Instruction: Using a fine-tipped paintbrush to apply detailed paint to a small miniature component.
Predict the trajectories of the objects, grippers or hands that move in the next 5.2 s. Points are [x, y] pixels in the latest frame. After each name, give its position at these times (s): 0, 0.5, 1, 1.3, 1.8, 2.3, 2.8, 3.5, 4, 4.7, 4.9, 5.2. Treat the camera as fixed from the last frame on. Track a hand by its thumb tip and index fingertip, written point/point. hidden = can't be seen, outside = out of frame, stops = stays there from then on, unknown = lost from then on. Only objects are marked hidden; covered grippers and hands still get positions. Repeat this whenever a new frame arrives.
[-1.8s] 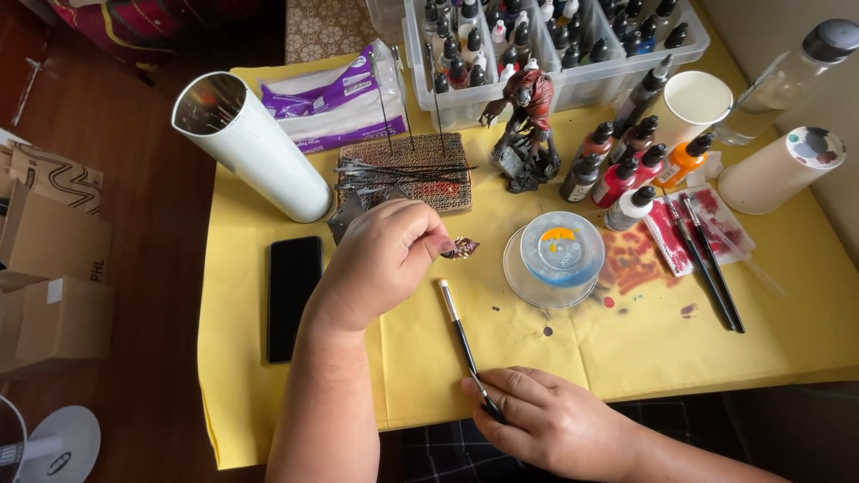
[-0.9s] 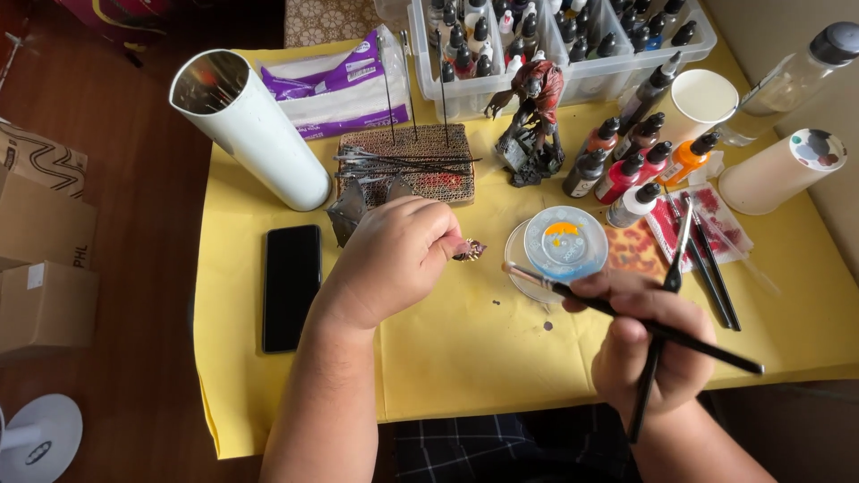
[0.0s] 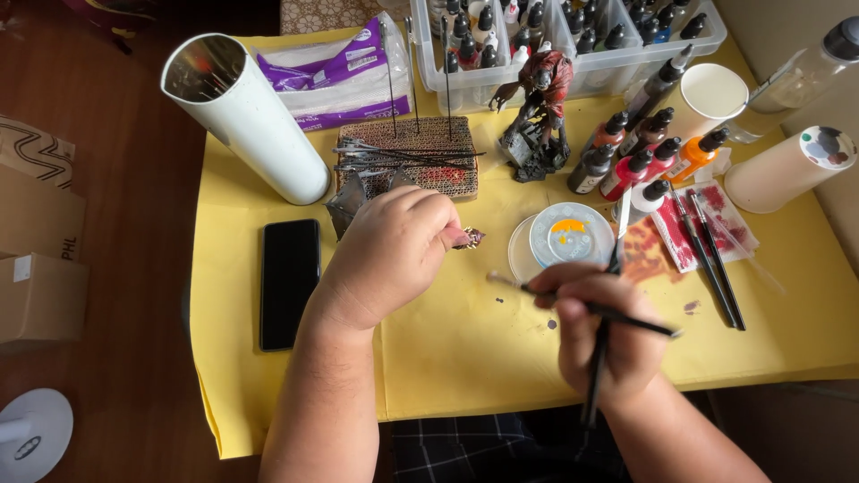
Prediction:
small dark red spiked miniature piece: [468, 239] [472, 241] [471, 242] [468, 241] [458, 231] [460, 236] [458, 236] [461, 232] [461, 231] [469, 216] [471, 219] [477, 227]
thick black brush with silver ferrule and blunt bristles: [584, 306] [602, 282] [598, 289] [573, 305] [550, 305] [569, 307] [562, 312] [546, 314] [578, 320] [609, 330] [626, 302] [615, 313]
fine-tipped black detail paintbrush: [607, 309] [627, 292] [621, 298] [600, 306] [574, 309] [598, 306] [589, 311] [576, 312] [612, 320] [635, 330] [657, 310] [645, 312]
left hand: [446, 226]/[443, 237] [467, 229]/[444, 239] [465, 227]/[443, 238] [458, 223]/[439, 238] [441, 216]/[432, 227] [443, 215]/[439, 229] [443, 216]/[439, 231] [435, 202]/[436, 224] [438, 198]/[439, 223] [440, 195]/[437, 209] [441, 195]/[445, 210] [447, 198]/[448, 212]
right hand: [573, 304]/[572, 295] [586, 282]/[581, 271] [581, 290]/[579, 279] [551, 310]/[550, 296] [525, 305]/[524, 294] [548, 315]/[550, 297] [541, 320]/[543, 301] [530, 327]/[529, 306] [565, 336]/[562, 314] [608, 338]/[602, 321] [629, 314]/[615, 295] [617, 326]/[602, 306]

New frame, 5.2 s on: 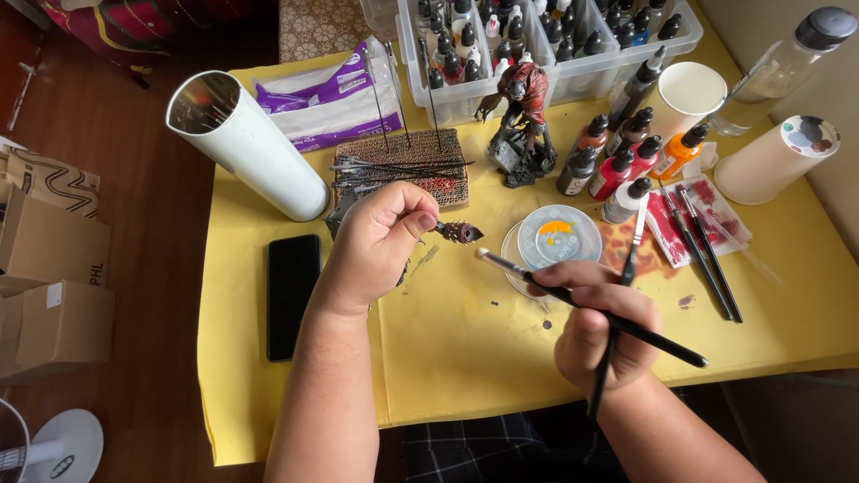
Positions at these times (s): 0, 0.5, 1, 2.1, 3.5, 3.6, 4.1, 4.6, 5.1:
small dark red spiked miniature piece: [460, 232] [471, 233] [471, 237] [451, 224] [458, 233] [438, 225] [364, 341] [365, 356] [361, 356]
thick black brush with silver ferrule and blunt bristles: [591, 307] [593, 286] [578, 278] [560, 358] [621, 291] [621, 322] [477, 334] stops
fine-tipped black detail paintbrush: [619, 305] [622, 289] [597, 270] [581, 353] [644, 295] [647, 315] [490, 363] [514, 373] [518, 379]
left hand: [430, 207]/[433, 220] [464, 213]/[447, 228] [464, 212]/[454, 227] [421, 198]/[426, 200] [432, 199]/[441, 206] [411, 194]/[418, 200] [332, 341]/[335, 341] [345, 374]/[339, 367] [347, 374]/[339, 356]
right hand: [591, 319]/[580, 301] [584, 289]/[582, 275] [551, 275]/[549, 267] [552, 364]/[540, 348] [617, 291]/[603, 283] [617, 330]/[610, 307] [509, 362]/[469, 352] [509, 370]/[483, 366] [496, 377]/[482, 374]

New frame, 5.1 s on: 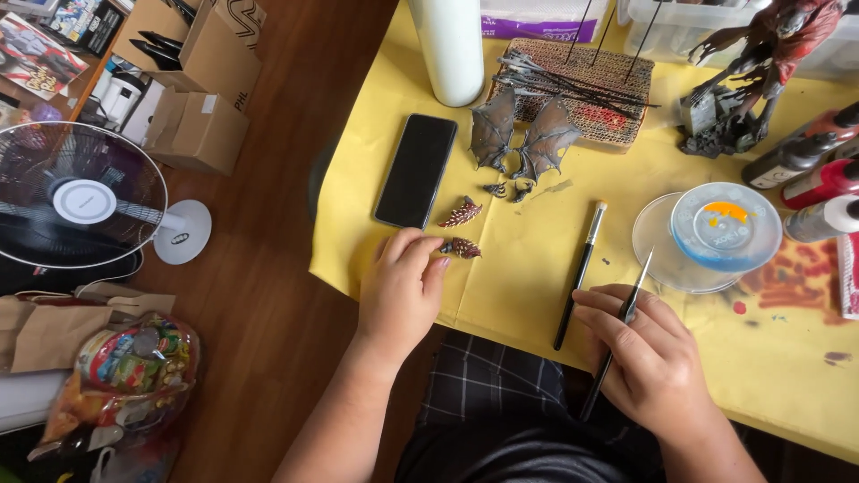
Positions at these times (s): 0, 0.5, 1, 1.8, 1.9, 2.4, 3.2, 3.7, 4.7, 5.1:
small dark red spiked miniature piece: [460, 248] [460, 252] [484, 237] [649, 171] [678, 161] [677, 183] [695, 183] [709, 190] stops
fine-tipped black detail paintbrush: [617, 333] [619, 335] [626, 345] [769, 399] outside outside outside [827, 328] [822, 323] [822, 323]
left hand: [442, 258]/[441, 239] [435, 247]/[443, 238] [462, 222]/[473, 214] [635, 143]/[641, 144] [668, 126]/[664, 140] [677, 154]/[663, 162] [685, 161]/[668, 166] [692, 169]/[673, 175] stops
right hand: [593, 321]/[582, 312] [596, 321]/[582, 313] [601, 329]/[589, 319] [752, 386]/[706, 331] [836, 346]/[835, 327] [837, 257]/[833, 256] [838, 297]/outside [774, 281]/[777, 272] [767, 268]/[770, 262] [766, 268]/[769, 262]

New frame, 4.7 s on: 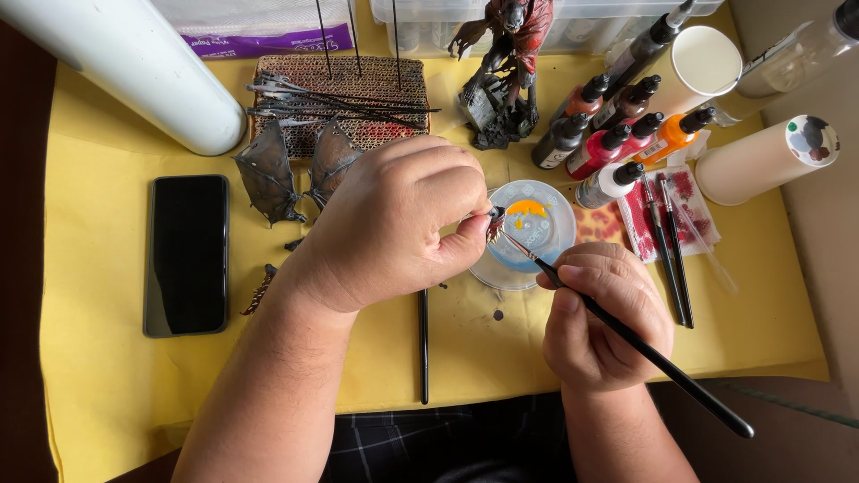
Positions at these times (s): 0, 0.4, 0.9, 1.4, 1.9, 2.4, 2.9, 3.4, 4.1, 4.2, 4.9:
left hand: [475, 203]/[454, 215] [473, 201]/[454, 217] [474, 203]/[456, 218] [478, 196]/[456, 213] [475, 197]/[457, 213] [478, 199]/[460, 212] [475, 200]/[460, 212] [474, 199]/[458, 212] [474, 192]/[476, 195] stops
right hand: [568, 287]/[569, 275] [567, 287]/[568, 275] [556, 295]/[556, 279] [582, 289]/[580, 277] [577, 285]/[574, 276] [565, 297]/[565, 282] [564, 299]/[562, 283] [570, 294]/[570, 281] [581, 301]/[576, 285] [581, 299]/[572, 284] [567, 294]/[560, 279]

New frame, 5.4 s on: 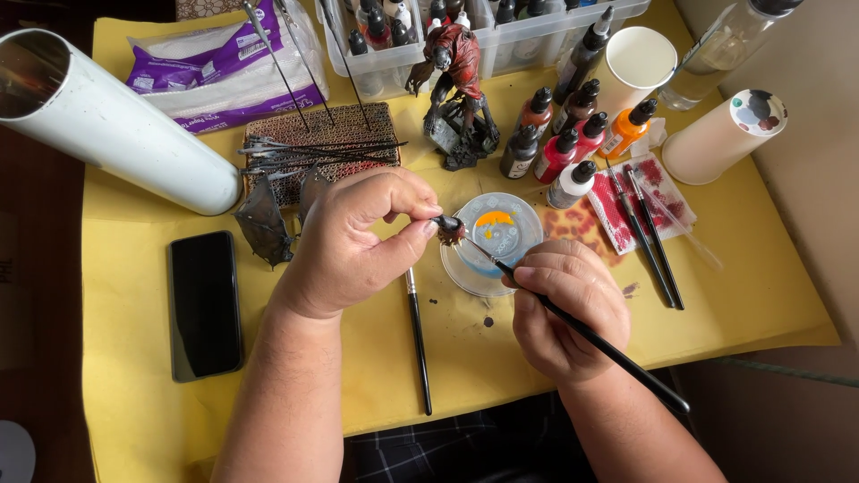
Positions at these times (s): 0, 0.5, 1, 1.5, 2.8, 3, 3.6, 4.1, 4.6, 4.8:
fine-tipped black detail paintbrush: [576, 322] [588, 322] [582, 320] [589, 316] [592, 321] [596, 323] [585, 328] [569, 321] [593, 319] [583, 312]
left hand: [430, 219]/[428, 218] [432, 221]/[429, 220] [432, 222]/[430, 221] [434, 225]/[432, 224] [416, 224]/[394, 243] [417, 229]/[392, 246] [422, 227]/[404, 247] stops
right hand: [523, 290]/[522, 276] [537, 290]/[533, 277] [528, 287]/[526, 274] [538, 283]/[534, 270] [538, 291]/[536, 275] [544, 289]/[539, 275] [524, 297]/[522, 277] [508, 289]/[507, 273] [536, 284]/[536, 270] [527, 276]/[524, 263]

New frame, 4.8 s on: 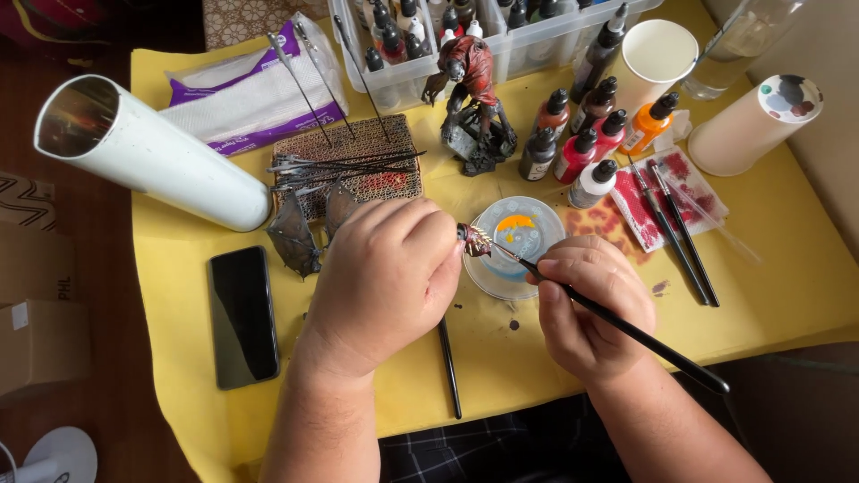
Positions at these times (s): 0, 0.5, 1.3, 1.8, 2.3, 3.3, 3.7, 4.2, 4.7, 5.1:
small dark red spiked miniature piece: [475, 240] [476, 242] [457, 227] [477, 237] [480, 238] [467, 240] stops
fine-tipped black detail paintbrush: [608, 315] [603, 314] [630, 276] [640, 315] [629, 312] [637, 312] [617, 319] [591, 318] stops
left hand: [445, 235]/[425, 259] [445, 237]/[428, 257] [420, 217]/[408, 230] [445, 223]/[437, 239] [448, 225]/[440, 239] [439, 225]/[423, 240] [450, 229]/[427, 243] stops
right hand: [549, 281]/[545, 268] [546, 277]/[540, 268] [578, 245]/[566, 249] [590, 287]/[575, 273] [574, 284]/[560, 268] [584, 287]/[569, 271] [563, 297]/[556, 276] [539, 295]/[536, 274] [534, 293]/[532, 272] [533, 301]/[530, 277]

